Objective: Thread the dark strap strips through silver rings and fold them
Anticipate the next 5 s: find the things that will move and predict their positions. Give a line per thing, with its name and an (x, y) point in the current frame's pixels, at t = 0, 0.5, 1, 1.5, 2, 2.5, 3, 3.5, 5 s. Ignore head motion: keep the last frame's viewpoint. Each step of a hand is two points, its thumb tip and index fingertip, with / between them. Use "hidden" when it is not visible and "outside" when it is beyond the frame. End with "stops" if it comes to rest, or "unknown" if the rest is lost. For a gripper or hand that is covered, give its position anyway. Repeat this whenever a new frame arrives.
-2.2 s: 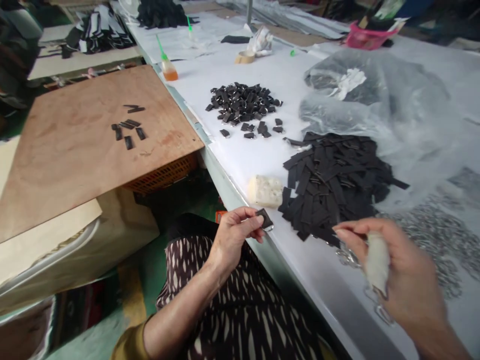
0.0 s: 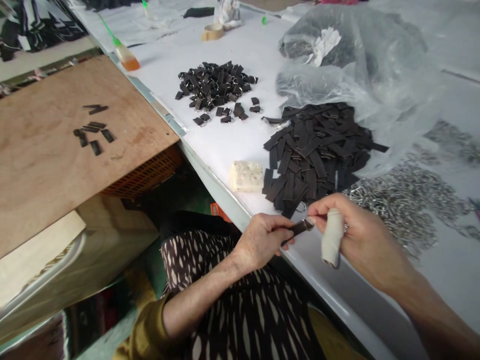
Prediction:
awl with white wrapped handle: (332, 235) (348, 236) (301, 258) (318, 253) (309, 231) (309, 234) (308, 234) (306, 233) hidden
dark strap strip: (298, 229) (289, 223) (282, 217) (278, 216) (280, 216) (280, 220) (278, 220) (275, 219) (255, 216)
silver metal ring: (308, 221) (291, 219) (281, 213) (283, 224) (282, 232) hidden hidden hidden hidden
left hand: (293, 234)/(304, 239) (293, 228)/(292, 213) (283, 225)/(286, 212) (283, 219)/(279, 221) (284, 225)/(289, 226) (281, 226)/(289, 225) (289, 229)/(294, 225) (287, 225)/(286, 220) (261, 214)/(260, 217)
right hand: (313, 219)/(314, 218) (320, 218)/(325, 217) (296, 238)/(290, 247) (293, 232)/(301, 228) (285, 222)/(295, 217) (285, 220)/(294, 218) stops

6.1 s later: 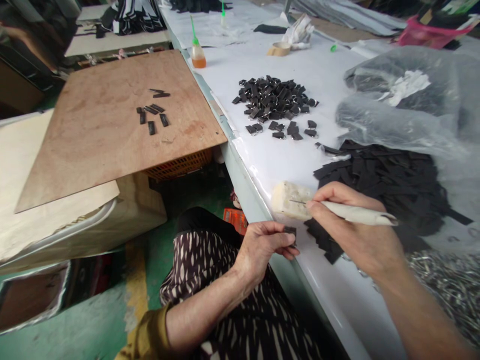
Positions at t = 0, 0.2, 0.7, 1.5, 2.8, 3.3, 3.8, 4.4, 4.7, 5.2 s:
awl with white wrapped handle: (349, 213) (346, 211) (332, 211) (355, 223) (389, 296) (412, 306) (436, 316) (365, 249) (341, 226) (335, 225)
dark strap strip: (290, 235) (291, 235) (289, 235) (284, 216) (306, 240) (312, 252) (318, 260) (322, 274) (323, 280) (323, 291)
silver metal ring: hidden hidden hidden hidden (312, 249) (319, 264) (320, 274) hidden hidden hidden
left hand: (297, 237)/(294, 240) (298, 238)/(294, 241) (297, 239)/(293, 242) (290, 219)/(290, 221) (312, 242)/(309, 247) (322, 252)/(320, 258) (334, 266)/(322, 265) (326, 284)/(328, 286) (328, 292)/(327, 296) (332, 307)/(322, 304)
right hand: (311, 205)/(316, 210) (309, 205)/(314, 211) (301, 207)/(309, 215) (313, 207)/(319, 214) (340, 273)/(345, 265) unknown

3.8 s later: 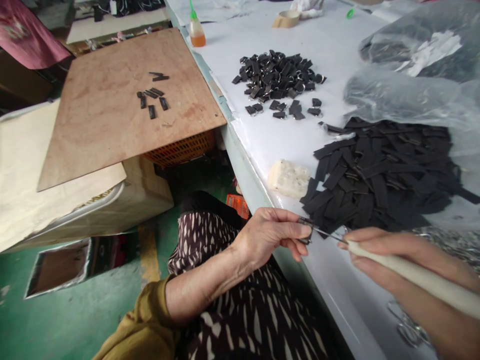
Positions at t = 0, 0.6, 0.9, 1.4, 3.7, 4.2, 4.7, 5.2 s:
awl with white wrapped handle: (413, 274) (351, 216) (329, 196) (323, 195) hidden hidden outside outside
dark strap strip: (305, 228) (310, 243) (310, 249) (309, 257) (291, 211) (294, 212) (300, 219) hidden
silver metal ring: (305, 240) hidden hidden hidden (293, 222) (295, 223) (299, 228) hidden
left hand: (318, 231)/(308, 233) (312, 251)/(314, 254) (314, 258)/(313, 262) (315, 270)/(308, 269) (296, 210)/(292, 219) (298, 213)/(294, 220) (303, 221)/(301, 224) (344, 125)/(350, 111)

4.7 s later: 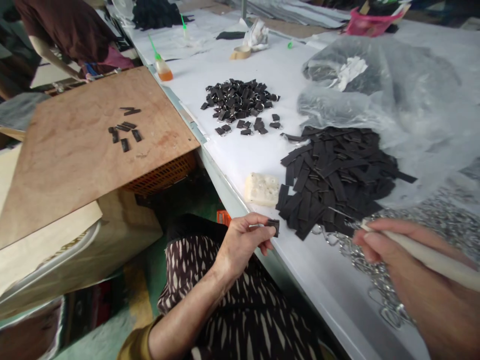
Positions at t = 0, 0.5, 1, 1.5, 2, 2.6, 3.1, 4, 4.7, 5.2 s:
awl with white wrapped handle: (420, 254) (458, 266) (470, 307) outside (389, 298) (398, 286) (417, 293) (406, 310) (386, 298) (363, 285)
dark strap strip: hidden hidden hidden hidden (334, 234) (337, 247) (348, 271) (345, 273) (315, 241) (309, 238)
silver metal ring: hidden hidden hidden hidden hidden hidden (357, 243) (353, 254) (317, 228) (311, 232)
left hand: (275, 229)/(275, 232) (284, 142)/(286, 131) (310, 213)/(306, 212) (312, 220)/(312, 216) (322, 230)/(330, 231) (336, 257)/(329, 248) (349, 287)/(350, 283) (345, 292)/(346, 248) (319, 253)/(312, 231) (315, 250)/(305, 227)
right hand: (364, 233)/(366, 226) (387, 233)/(388, 225) (406, 272)/(403, 263) (425, 358)/(400, 336) (392, 288)/(371, 278) (393, 274)/(377, 267) (374, 258)/(387, 249) (372, 276)/(374, 293) (350, 268)/(349, 277) (334, 262)/(333, 254)

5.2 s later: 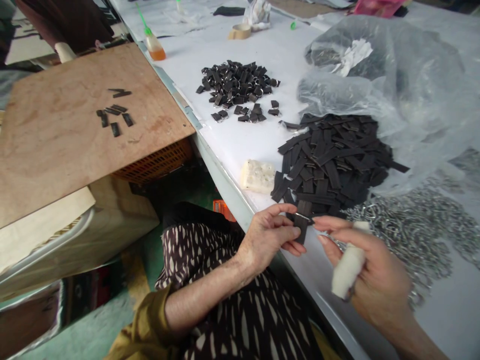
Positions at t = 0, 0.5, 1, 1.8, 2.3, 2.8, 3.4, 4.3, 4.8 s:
awl with white wrapped handle: (350, 264) (327, 267) (320, 278) (342, 250) (335, 245) (333, 244) (332, 238) (326, 232) (323, 234)
dark strap strip: (301, 222) (301, 232) (296, 234) (296, 213) (297, 215) (295, 214) (294, 215) (290, 214) (289, 213)
silver metal ring: (304, 217) (304, 221) (301, 229) (295, 225) (297, 229) (295, 229) (293, 231) (289, 233) (288, 232)
left hand: (307, 233)/(298, 212) (306, 236)/(299, 218) (303, 227)/(296, 221) (295, 220)/(297, 224) (301, 220)/(298, 220) (299, 220)/(299, 220) (303, 223)/(305, 216) (298, 218)/(298, 227) (299, 217)/(298, 225)
right hand: (324, 245)/(324, 237) (318, 245)/(309, 253) (307, 251)/(302, 262) (306, 226)/(316, 222) (304, 225)/(311, 221) (302, 223)/(311, 221) (302, 223)/(310, 220) (297, 220)/(306, 219) (296, 218)/(305, 218)

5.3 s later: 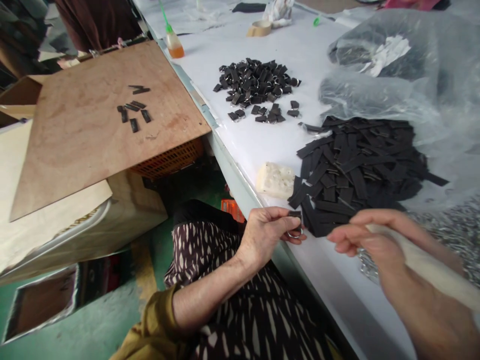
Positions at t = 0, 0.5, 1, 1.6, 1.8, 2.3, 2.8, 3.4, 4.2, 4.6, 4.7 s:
awl with white wrapped handle: (420, 262) (376, 218) (351, 187) (309, 181) (315, 179) (305, 188) (339, 184) (369, 215) (360, 220) (383, 234) (391, 232)
dark strap strip: (295, 219) (280, 212) (275, 209) (276, 210) (276, 210) (275, 208) (271, 206) (279, 212) (278, 213) (279, 219) (276, 217)
silver metal ring: (295, 233) (280, 227) (275, 221) (274, 223) (275, 224) (274, 223) (272, 221) (281, 227) (278, 229) (279, 234) (275, 233)
left hand: (307, 219)/(303, 226) (290, 212)/(291, 219) (284, 207)/(284, 215) (281, 210)/(283, 218) (282, 209)/(283, 216) (280, 208)/(281, 217) (276, 206)/(278, 217) (286, 212)/(288, 221) (284, 212)/(284, 223) (285, 216)/(283, 225) (284, 216)/(281, 225)
right hand: (353, 224)/(352, 224) (325, 197)/(323, 194) (302, 178)/(308, 185) (277, 178)/(285, 186) (283, 176)/(290, 187) (277, 182)/(285, 191) (307, 175)/(312, 185) (333, 202)/(333, 208) (318, 212)/(324, 213) (334, 228)/(343, 226) (342, 228)/(352, 225)

